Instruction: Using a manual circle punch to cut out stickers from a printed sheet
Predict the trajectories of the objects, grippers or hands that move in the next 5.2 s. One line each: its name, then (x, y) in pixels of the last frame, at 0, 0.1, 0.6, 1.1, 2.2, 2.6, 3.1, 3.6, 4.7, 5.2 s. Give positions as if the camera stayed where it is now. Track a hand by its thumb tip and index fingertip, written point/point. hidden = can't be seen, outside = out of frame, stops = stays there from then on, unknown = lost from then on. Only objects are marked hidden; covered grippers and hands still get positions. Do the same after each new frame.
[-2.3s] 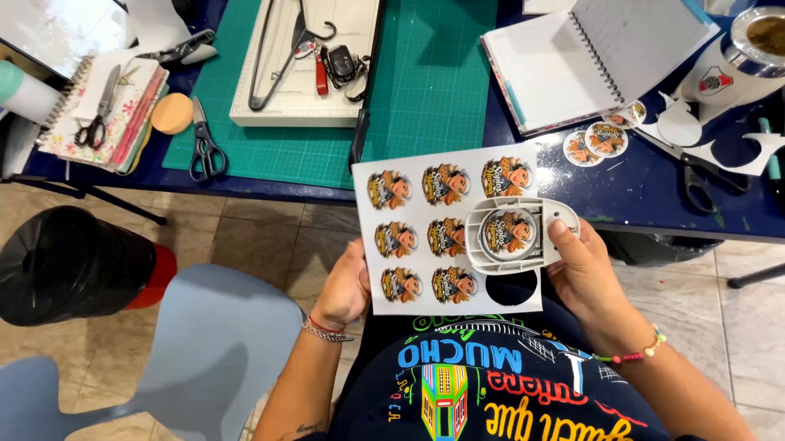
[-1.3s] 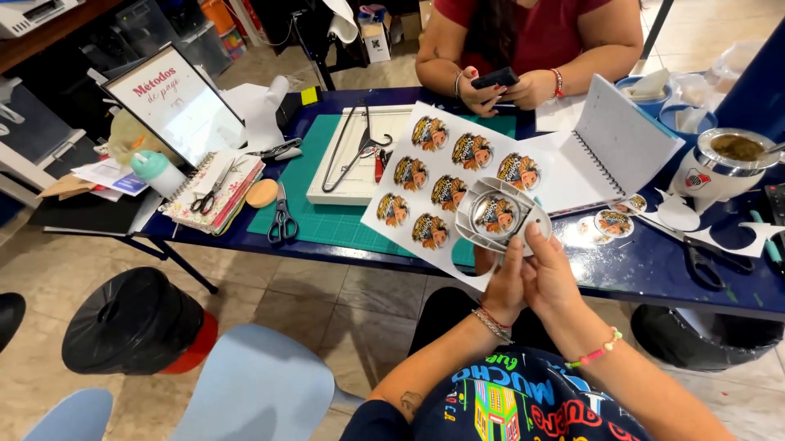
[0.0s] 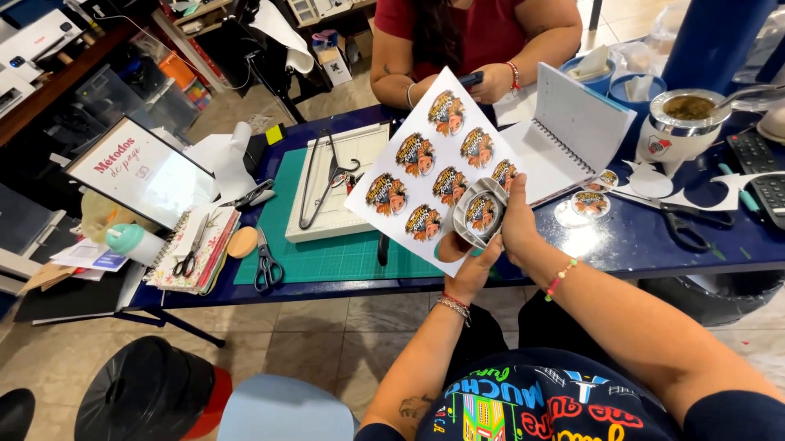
printed sticker sheet: (432, 174) (429, 169) (416, 167) (411, 178) (396, 176) (405, 173) (407, 173) (402, 170) (460, 163) (476, 166)
gray circle punch: (480, 214) (474, 209) (456, 204) (452, 207) (428, 202) (434, 204) (444, 199) (444, 205) (471, 217) (473, 222)
round printed sticker: hidden hidden hidden hidden hidden hidden hidden (444, 203) (472, 214) (476, 218)
thin metal pin: hidden hidden hidden (604, 221) (604, 221) hidden hidden hidden (481, 195) (471, 197)
left hand: (511, 236)/(490, 212) (500, 230)/(481, 205) (486, 222)/(462, 206) (474, 220)/(472, 216) (441, 209)/(424, 195) (450, 211)/(428, 200) (464, 210)/(434, 200) (461, 215)/(442, 205) (466, 235)/(463, 217) (459, 234)/(468, 223)
right hand: (514, 155)/(486, 194) (505, 154)/(482, 191) (477, 150)/(463, 176) (471, 139)/(449, 174) (429, 153)/(439, 180) (435, 158)/(437, 177) (456, 149)/(441, 170) (575, 222)/(565, 211) (487, 195)/(489, 180) (480, 200)/(478, 188)

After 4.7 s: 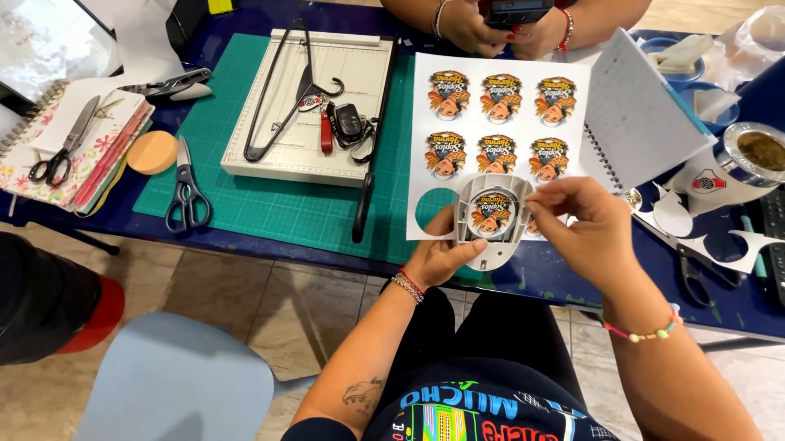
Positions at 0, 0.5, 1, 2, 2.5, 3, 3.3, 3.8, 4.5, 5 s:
printed sticker sheet: (497, 145) (520, 156) (520, 156) (529, 167) (525, 166) (499, 168) (480, 206) (470, 212) stops
gray circle punch: (492, 220) (495, 230) (495, 230) (500, 235) (500, 235) (481, 234) (467, 252) (454, 249) (443, 247) (443, 247)
round printed sticker: (492, 214) (497, 223) (499, 224) (504, 231) (503, 229) (482, 227) (469, 245) (452, 239) stops
thin metal pin: (522, 202) (507, 200) (510, 198) (510, 196) (513, 191) (585, 223) (579, 243) (562, 249) (552, 244) (557, 241)
left hand: (482, 243)/(477, 215) (478, 243)/(483, 225) (478, 244)/(481, 227) (478, 244)/(485, 229) (476, 243)/(484, 232) (465, 243)/(471, 232) (453, 248)/(449, 262) (422, 259)/(405, 249) (414, 274)/(404, 228) (463, 292)/(418, 243)
right hand: (531, 206)/(544, 190) (518, 208)/(523, 193) (521, 207)/(524, 192) (528, 204)/(523, 195) (537, 206)/(531, 192) (606, 229)/(595, 227) (595, 252)/(587, 246) (578, 255)/(570, 250) (568, 251)/(558, 248) (572, 245)/(564, 244)

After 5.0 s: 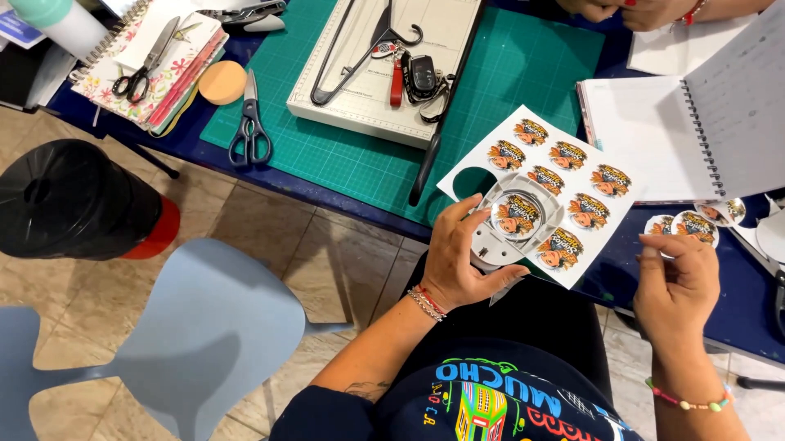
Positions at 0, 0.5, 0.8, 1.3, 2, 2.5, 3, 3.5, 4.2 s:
printed sticker sheet: (541, 190) (541, 190) (543, 189) (562, 183) (567, 186) stops
gray circle punch: (513, 222) (514, 220) (515, 224) (533, 235) stops
round printed sticker: (516, 216) (516, 214) (519, 221) (538, 234) (543, 235) stops
thin metal pin: (637, 238) (601, 246) (583, 245) (569, 242) (563, 243) stops
left hand: (524, 272)/(486, 213) (527, 265)/(491, 200) (527, 263)/(498, 209) (540, 269)/(515, 224) (543, 268)/(520, 227) (541, 268)/(526, 231) stops
right hand: (654, 246)/(645, 242) (617, 253)/(610, 249) (600, 253)/(593, 249) (592, 250)/(581, 241) (593, 259)/(573, 244) (595, 261)/(572, 242) (591, 253)/(573, 239) stops

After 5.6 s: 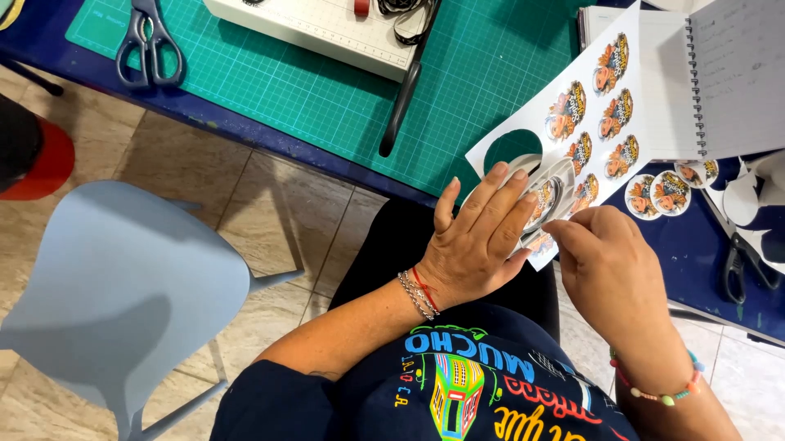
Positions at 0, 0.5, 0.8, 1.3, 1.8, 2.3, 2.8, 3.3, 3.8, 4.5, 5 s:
printed sticker sheet: (570, 142) (568, 140) (569, 141) (567, 138) (546, 133) stops
gray circle punch: (541, 202) (539, 200) (540, 201) (534, 199) (518, 183) (514, 182) (517, 181) (526, 172) stops
round printed sticker: (540, 201) (538, 199) (539, 200) (534, 196) (516, 179) (513, 170) (513, 169) (524, 165) (526, 162) (528, 163) (535, 156)
thin metal pin: (540, 227) (538, 228) (540, 229) (545, 224) (531, 184) (529, 180) (529, 180) hidden hidden hidden hidden
left hand: (533, 237)/(532, 197) (535, 236)/(530, 194) (533, 237)/(530, 196) (538, 238)/(522, 185) (529, 238)/(500, 161) (527, 235)/(487, 161) (528, 233)/(488, 158) (514, 183)/(516, 182) (518, 176)/(522, 177) (520, 179)/(524, 181) (520, 169)/(530, 170)
right hand: (567, 240)/(549, 224) (567, 246)/(547, 229) (560, 243)/(551, 233) (556, 232)/(557, 227) (554, 198)/(544, 186) (549, 192)/(540, 180) (551, 193)/(540, 181) (558, 192)/(554, 179) (556, 191)/(553, 186) (558, 191)/(555, 184) (562, 193)/(558, 186)

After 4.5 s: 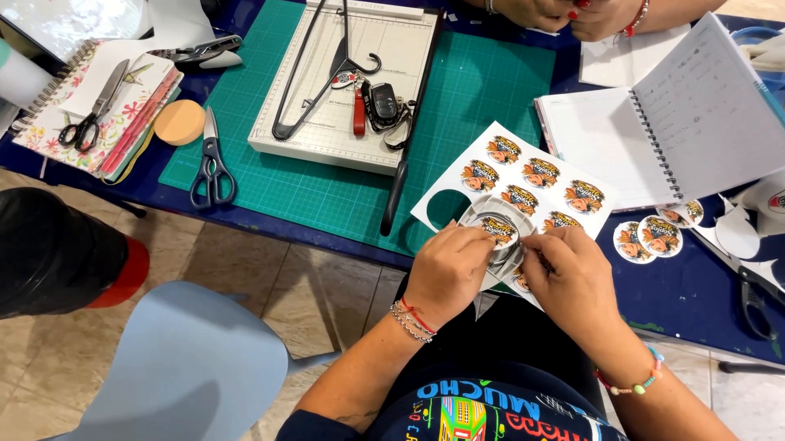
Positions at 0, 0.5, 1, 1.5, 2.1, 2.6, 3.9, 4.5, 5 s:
printed sticker sheet: (515, 200) (515, 200) (515, 200) (515, 200) (515, 200) (521, 177) (531, 190) (552, 192) (516, 151)
gray circle punch: (495, 239) (500, 238) (500, 238) (485, 237) (487, 236) hidden (498, 229) (514, 240) (517, 228)
round printed sticker: (495, 229) (500, 223) (501, 230) (489, 227) (489, 225) hidden (508, 217) (521, 232) (520, 216)
left hand: (492, 242)/(495, 244) (490, 234)/(499, 235) (494, 237)/(499, 224) (485, 262)/(468, 213) (486, 291)/(469, 229) (552, 282)/(563, 192) (506, 258)/(467, 227) (508, 268)/(494, 242) (533, 263)/(517, 236)
right hand: (531, 249)/(525, 243) (535, 250)/(528, 245) (520, 246)/(511, 243) (506, 251)/(499, 250) (505, 247)/(499, 248) (512, 257)/(513, 251) (523, 241)/(515, 235) (630, 284)/(631, 272) (572, 291)/(579, 268)

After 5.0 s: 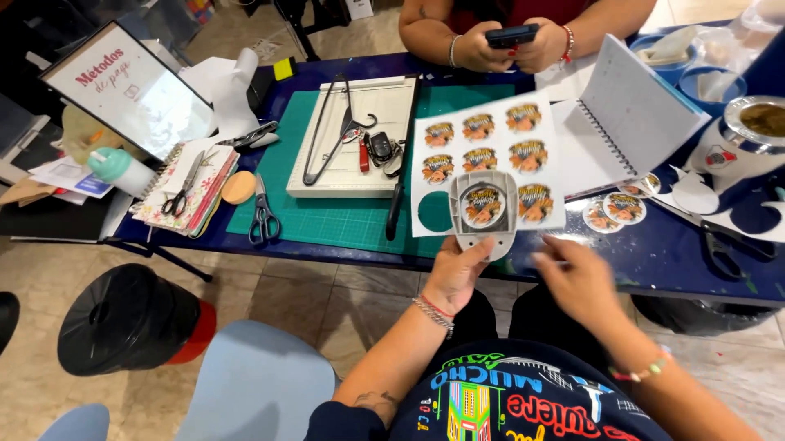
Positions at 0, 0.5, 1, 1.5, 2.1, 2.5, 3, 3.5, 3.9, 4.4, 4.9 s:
printed sticker sheet: (485, 162) (483, 154) (486, 158) (492, 162) (466, 151) (468, 162) (464, 161) (468, 159) (468, 159) (461, 160) (451, 153)
gray circle punch: (483, 214) (508, 220) (520, 224) (520, 222) (495, 213) (495, 217) (488, 217) (488, 213) (488, 214) (482, 215) (477, 216)
round printed sticker: (483, 205) (508, 213) (521, 221) (521, 222) (496, 213) (498, 217) (496, 218) (496, 217) (494, 219) (499, 213) (607, 203)
left hand: (499, 238)/(487, 222) (526, 250)/(496, 216) (530, 256)/(511, 231) (530, 258)/(504, 234) (506, 243)/(483, 219) (505, 246)/(484, 225) (499, 250)/(483, 226) (501, 250)/(485, 223) (504, 249)/(488, 221) (498, 253)/(482, 226) (482, 245)/(469, 224)
right hand: (538, 257)/(542, 239) (589, 197)/(520, 196) (575, 190)/(519, 195) (576, 194)/(523, 181) (507, 222)/(512, 224) (500, 227)/(503, 227) (500, 226)/(501, 223) (502, 224)/(502, 217) (493, 228)/(497, 209) (497, 221)/(499, 206) (603, 205)/(624, 184)

